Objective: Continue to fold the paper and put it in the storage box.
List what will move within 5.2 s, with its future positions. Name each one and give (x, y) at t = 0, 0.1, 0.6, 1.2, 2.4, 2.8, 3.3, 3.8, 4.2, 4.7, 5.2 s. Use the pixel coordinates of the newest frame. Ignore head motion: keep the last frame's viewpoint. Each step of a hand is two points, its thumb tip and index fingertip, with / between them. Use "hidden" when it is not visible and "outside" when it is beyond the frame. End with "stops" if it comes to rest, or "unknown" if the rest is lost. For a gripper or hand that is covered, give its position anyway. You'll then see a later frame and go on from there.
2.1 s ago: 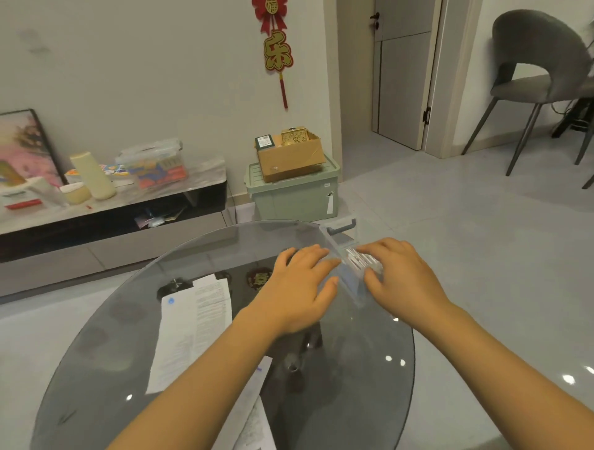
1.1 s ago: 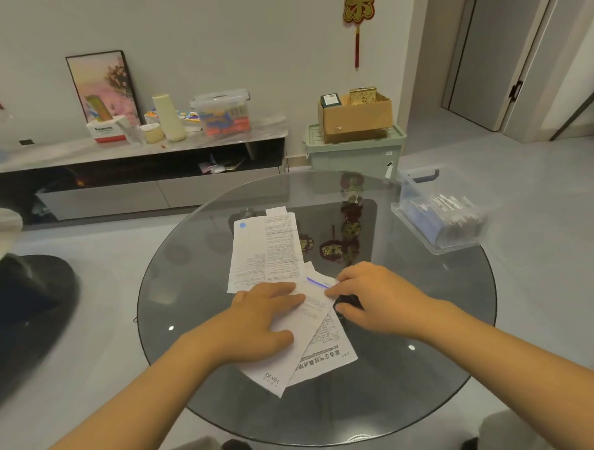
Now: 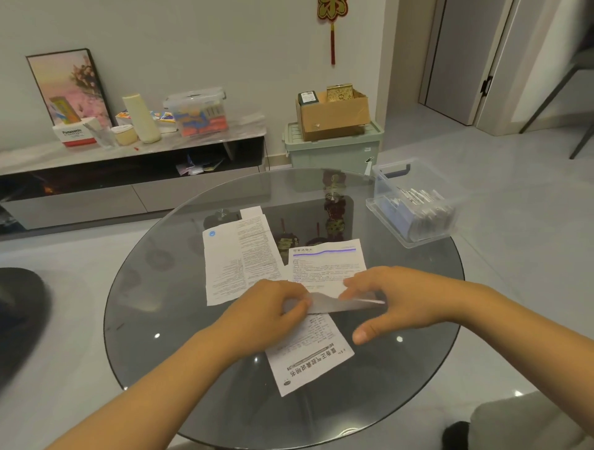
white leaflet with purple stripe: (329, 283) (330, 280) (328, 274) (326, 278) (341, 296) (340, 301) (339, 292) (337, 278) (336, 282) (332, 274) (349, 218)
left hand: (309, 296)/(314, 304) (312, 282)/(309, 298) (317, 288)/(287, 223) (330, 289)/(328, 283) (342, 289)/(349, 278) (342, 299)/(352, 286) (355, 326)/(354, 289) (345, 277)/(345, 265) (341, 281)/(334, 241) (335, 259)/(336, 237) (346, 191)/(353, 189)
right hand: (348, 331)/(341, 296) (351, 306)/(356, 297) (347, 279)/(351, 245) (335, 292)/(329, 265) (363, 318)/(364, 299) (355, 333)/(343, 312) (358, 294)/(358, 297) (347, 279)/(347, 262) (341, 278)/(346, 242) (342, 276)/(348, 262) (373, 211)/(381, 220)

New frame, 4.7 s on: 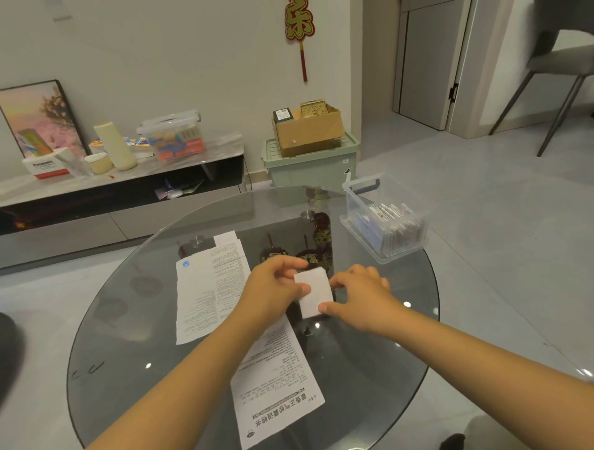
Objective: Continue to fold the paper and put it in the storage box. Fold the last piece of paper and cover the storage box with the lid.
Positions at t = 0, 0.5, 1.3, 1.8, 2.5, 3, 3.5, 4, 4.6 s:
white leaflet with purple stripe: (314, 292) (331, 222) (431, 170) (414, 193) (405, 202) (405, 209) (367, 209) hidden hidden
clear plastic storage box: (385, 219) (385, 219) (385, 219) (385, 219) (385, 219) (376, 217) (344, 212) (333, 210) (328, 224)
left hand: (308, 283)/(307, 260) (312, 215)/(318, 212) (426, 204)/(420, 209) (423, 219)/(407, 218) (418, 228)/(405, 201) (419, 225)/(412, 204) (372, 233)/(373, 210) (325, 246)/(320, 214) (275, 357)/(274, 330)
right hand: (317, 300)/(324, 284) (339, 233)/(348, 241) (442, 172)/(443, 167) (429, 189)/(424, 187) (416, 192)/(412, 183) (422, 197)/(414, 199) (379, 202)/(369, 201) (338, 221)/(325, 208) (294, 339)/(280, 330)

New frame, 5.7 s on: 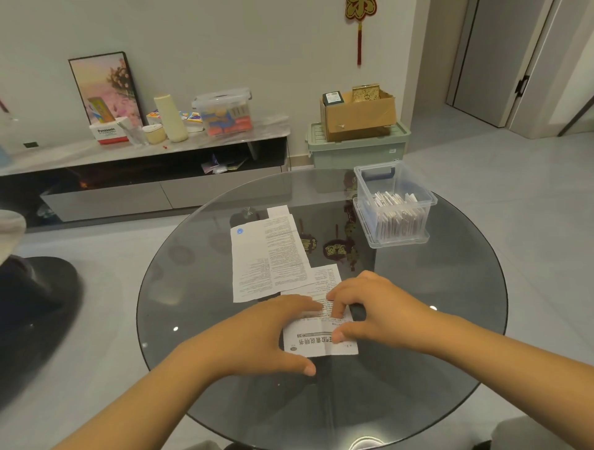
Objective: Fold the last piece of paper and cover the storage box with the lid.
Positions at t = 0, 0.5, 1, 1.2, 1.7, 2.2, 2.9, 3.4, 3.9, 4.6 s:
white leaflet with bold black heading: (317, 314) (317, 308) (315, 295) (319, 286) (315, 291) (335, 291) (354, 312) (353, 324) (349, 315) (339, 314)
left hand: (321, 364)/(331, 301) (314, 329)/(333, 297) (301, 278)/(312, 279) (292, 276)/(288, 247) (317, 310)/(321, 289) (328, 295)/(331, 297) (355, 320)/(366, 277) (361, 314)/(369, 296) (379, 355)/(376, 315) (349, 309)/(356, 265)
right hand: (325, 334)/(328, 317) (323, 308)/(326, 310) (324, 299)/(320, 289) (329, 281)/(331, 265) (319, 286)/(316, 267) (343, 288)/(349, 296) (372, 308)/(373, 301) (372, 330)/(364, 299) (371, 317)/(370, 318) (352, 320)/(348, 286)

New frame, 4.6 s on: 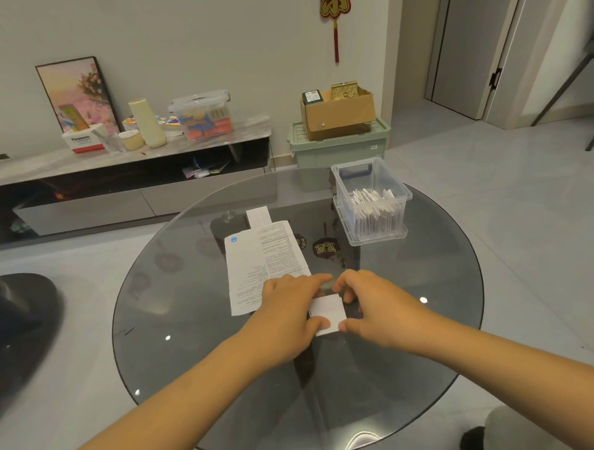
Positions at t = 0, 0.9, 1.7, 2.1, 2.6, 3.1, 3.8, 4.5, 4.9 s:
white leaflet with bold black heading: (327, 314) (361, 210) (403, 179) (408, 179) (400, 187) hidden hidden hidden hidden
white leaflet with round blue logo: (265, 264) (265, 264) (265, 264) (265, 264) (265, 264) (265, 264) (265, 264) (302, 309) (300, 302)
left hand: (330, 310)/(335, 265) (344, 204)/(336, 188) (398, 205)/(404, 193) (415, 209)/(400, 199) (408, 206)/(393, 204) (410, 207)/(409, 189) (324, 206)/(322, 193) (301, 264)/(294, 234) (307, 274)/(304, 247)
right hand: (333, 321)/(328, 287) (367, 206)/(366, 219) (411, 172)/(409, 180) (421, 173)/(419, 179) (401, 175)/(398, 175) (424, 168)/(414, 156) (357, 196)/(343, 189) (308, 248)/(295, 245) (326, 318)/(305, 273)

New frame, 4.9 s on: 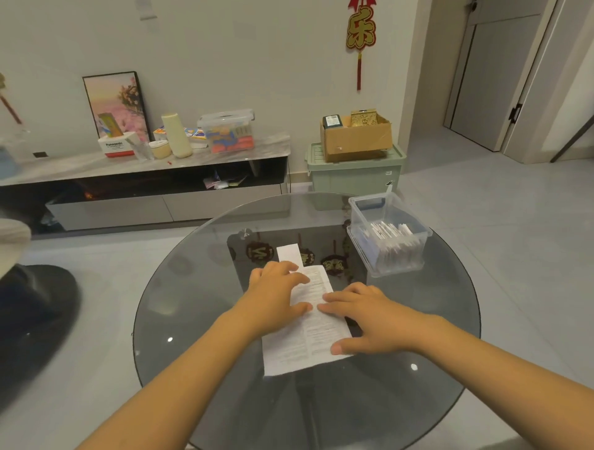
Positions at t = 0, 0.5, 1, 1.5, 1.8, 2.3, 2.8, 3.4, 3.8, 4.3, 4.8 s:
white leaflet with round blue logo: (304, 323) (308, 310) (310, 306) (309, 305) (311, 304) (318, 316) (308, 324) (316, 321) (317, 318) (313, 318) (314, 322)
left hand: (314, 299)/(313, 273) (313, 389)/(318, 338) (316, 357)/(325, 329) (316, 347)/(322, 326) (324, 348)/(320, 329) (305, 318)/(287, 337) (293, 293)/(295, 276) (310, 347)/(314, 319) (307, 325)/(305, 330) (298, 327)/(299, 301) (312, 370)/(320, 328)
right hand: (328, 344)/(312, 298) (332, 352)/(333, 340) (322, 363)/(323, 333) (313, 361)/(317, 332) (321, 339)/(323, 334) (322, 309)/(325, 311) (327, 317)/(322, 275) (317, 344)/(311, 321) (326, 325)/(345, 333) (328, 317)/(319, 298) (320, 368)/(311, 310)

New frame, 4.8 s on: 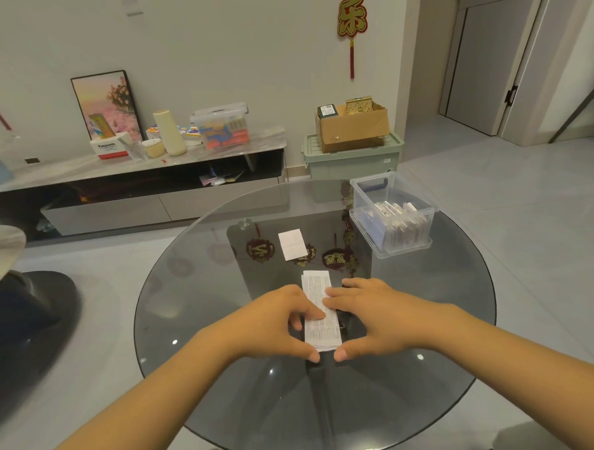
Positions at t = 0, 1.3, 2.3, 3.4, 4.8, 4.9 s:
white leaflet with round blue logo: (320, 311) (316, 295) (348, 246) (356, 255) (420, 186) (421, 189)
small white folded paper: (292, 244) (292, 244) (327, 274) (342, 234) (420, 172) (420, 175)
left hand: (323, 353)/(328, 312) (321, 304)/(313, 272) (319, 275)/(329, 267) (342, 252)/(334, 252) (436, 210)/(425, 209) (436, 206)/(420, 211)
right hand: (332, 351)/(318, 294) (321, 295)/(327, 264) (362, 251)/(360, 252) (366, 248)/(358, 252) (427, 207)/(435, 201) (431, 209)/(438, 202)

